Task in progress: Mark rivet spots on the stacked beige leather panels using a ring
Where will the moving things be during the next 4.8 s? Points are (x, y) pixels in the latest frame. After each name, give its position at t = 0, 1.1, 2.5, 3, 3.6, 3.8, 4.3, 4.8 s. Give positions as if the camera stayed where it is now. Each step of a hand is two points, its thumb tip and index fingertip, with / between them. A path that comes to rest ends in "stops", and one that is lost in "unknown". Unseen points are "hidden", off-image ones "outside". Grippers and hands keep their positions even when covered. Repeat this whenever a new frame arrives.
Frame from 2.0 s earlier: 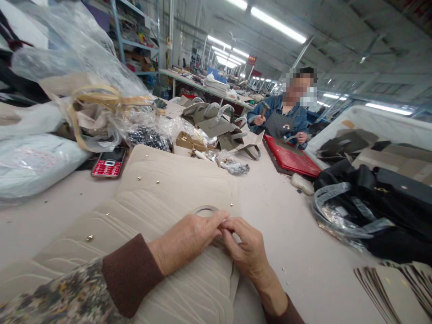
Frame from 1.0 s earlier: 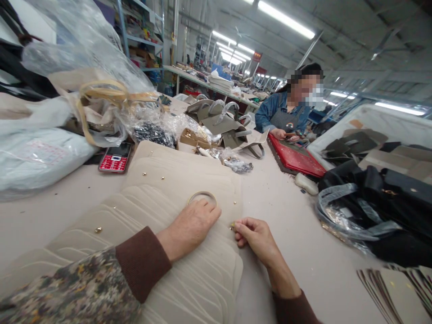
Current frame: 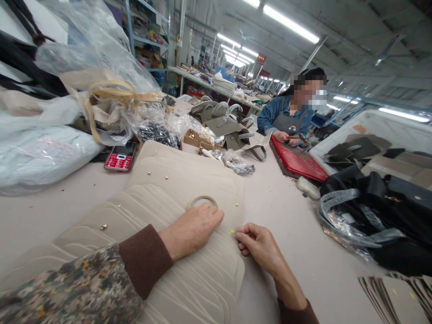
thin tape roll ring: (203, 208) (211, 208) (205, 205) (203, 205) (200, 194) (200, 195) (199, 196) (194, 193)
left hand: (212, 221)/(215, 226) (224, 224)/(232, 216) (213, 220)/(215, 225) (210, 220)/(213, 225) (208, 206)/(210, 210) (206, 206)/(209, 211) (205, 210)/(210, 213) (199, 207)/(202, 213)
right hand: (235, 231)/(235, 236) (235, 225)/(229, 215) (234, 216)/(233, 223) (238, 218)/(237, 221) (232, 229)/(231, 237) (235, 218)/(231, 218) (227, 204)/(232, 196) (234, 198)/(238, 192)

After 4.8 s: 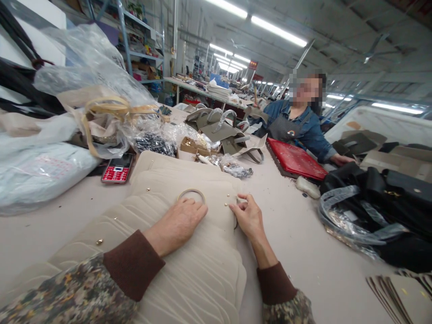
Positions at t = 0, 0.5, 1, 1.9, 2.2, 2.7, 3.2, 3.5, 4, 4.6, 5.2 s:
thin tape roll ring: (192, 202) (202, 207) (205, 212) (206, 217) (202, 211) (202, 210) (202, 211) (204, 212) (208, 215) (209, 217) (199, 209)
left hand: (198, 215)/(201, 221) (209, 221)/(219, 218) (213, 221)/(221, 207) (217, 224)/(218, 231) (213, 224)/(214, 229) (210, 225)/(214, 230) (209, 225)/(213, 229) (210, 226)/(213, 231) (218, 226)/(226, 220) (219, 227)/(221, 228) (210, 221)/(213, 225)
right hand: (233, 204)/(237, 197) (236, 219)/(234, 213) (234, 218)/(229, 215) (224, 222)/(223, 227) (233, 225)/(233, 231) (230, 230)/(229, 238) (232, 232)/(230, 235) (228, 228)/(225, 231) (230, 227)/(227, 231) (231, 230)/(223, 233) (232, 218)/(232, 223)

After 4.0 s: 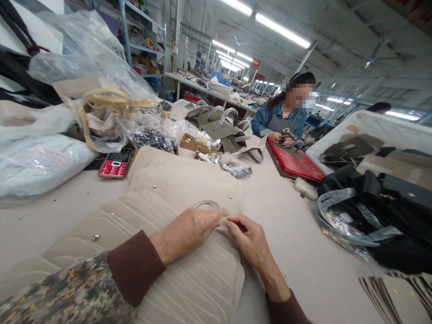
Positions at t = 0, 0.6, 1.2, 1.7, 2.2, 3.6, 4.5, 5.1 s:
thin tape roll ring: (207, 212) (208, 215) (198, 206) (198, 207) (199, 209) (209, 214) (201, 209) (201, 209)
left hand: (217, 224)/(225, 218) (217, 225)/(220, 226) (209, 219)/(211, 223) (207, 222)/(210, 226) (206, 221)/(210, 225) (219, 223)/(219, 230) (207, 224)/(210, 228) (207, 224)/(210, 228)
right hand: (229, 225)/(226, 229) (229, 228)/(222, 231) (231, 217)/(231, 221) (228, 218)/(229, 216) (229, 219)/(225, 222) (229, 217)/(228, 221) (229, 228)/(228, 235) (230, 229)/(227, 234)

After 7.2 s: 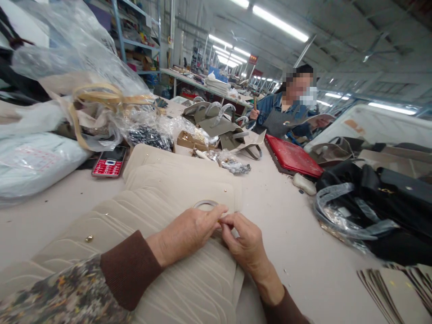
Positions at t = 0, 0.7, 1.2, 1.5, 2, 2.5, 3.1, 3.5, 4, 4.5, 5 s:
thin tape roll ring: (207, 213) (200, 205) (198, 206) (197, 206) (197, 207) (205, 206) (205, 212) (202, 207) (199, 205) (199, 206) (204, 208)
left hand: (216, 226)/(227, 214) (212, 218)/(211, 222) (207, 219)/(210, 223) (205, 219)/(207, 223) (206, 219)/(209, 222) (218, 219)/(225, 211) (216, 223)/(218, 223) (214, 218)/(213, 223) (208, 219)/(210, 223) (209, 219)/(211, 224) (213, 216)/(215, 221)
right hand: (227, 224)/(219, 227) (231, 215)/(231, 220) (228, 220)/(227, 224) (233, 221)/(233, 227) (227, 224)/(226, 230) (231, 225)/(230, 234) (228, 224)/(221, 228) (229, 214)/(229, 219) (225, 215)/(224, 220) (228, 218)/(224, 221) (220, 229)/(230, 248)

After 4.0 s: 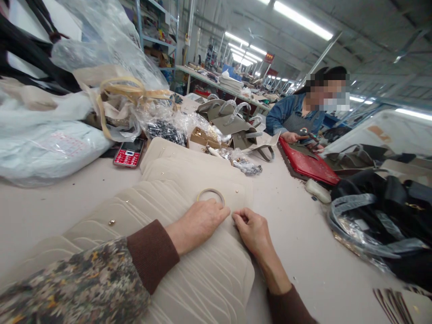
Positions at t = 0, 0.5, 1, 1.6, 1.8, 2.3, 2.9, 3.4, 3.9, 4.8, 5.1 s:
thin tape roll ring: (211, 202) (210, 202) (216, 205) (216, 208) (212, 203) (217, 208) (219, 210) (208, 201) (208, 201) (216, 204) (217, 206)
left hand: (219, 216)/(221, 220) (219, 216)/(221, 221) (225, 213)/(226, 218) (226, 220)/(232, 215) (223, 212)/(227, 211) (227, 220)/(236, 211) (230, 220)/(228, 230) (218, 216)/(219, 219) (217, 215)/(219, 220) (225, 216)/(232, 213) (227, 220)/(237, 209)
right hand: (235, 214)/(233, 218) (238, 217)/(234, 220) (230, 227)/(239, 248) (239, 220)/(231, 223) (241, 219)/(237, 221) (237, 221)/(231, 224) (237, 215)/(237, 221) (236, 213)/(236, 220) (238, 213)/(238, 214) (239, 216)/(235, 218) (237, 219)/(229, 220)

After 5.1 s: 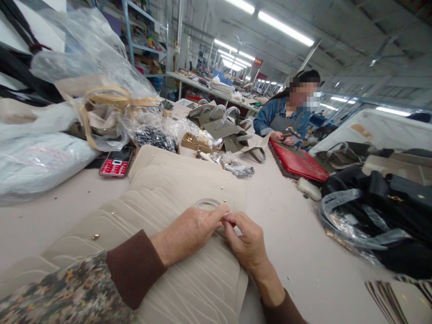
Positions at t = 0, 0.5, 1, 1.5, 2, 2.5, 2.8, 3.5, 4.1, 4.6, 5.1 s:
thin tape roll ring: (208, 212) (209, 211) (198, 204) (198, 207) (198, 207) (203, 207) (207, 206) (206, 212) (197, 205) stops
left hand: (219, 225)/(228, 213) (217, 220)/(217, 226) (206, 218)/(209, 221) (204, 220)/(209, 223) (203, 220)/(208, 224) (208, 218)/(214, 220) (215, 219)/(222, 215) (216, 222)/(217, 223) (208, 215)/(209, 220) (207, 217)/(208, 221) (206, 214)/(208, 218)
right hand: (229, 223)/(221, 225) (229, 215)/(227, 220) (225, 216)/(225, 220) (222, 228)/(219, 234) (224, 231)/(221, 234) (218, 228)/(224, 246) (228, 220)/(223, 220) (228, 225)/(221, 228) (229, 214)/(229, 220) (227, 215)/(228, 215) (224, 216)/(221, 220)

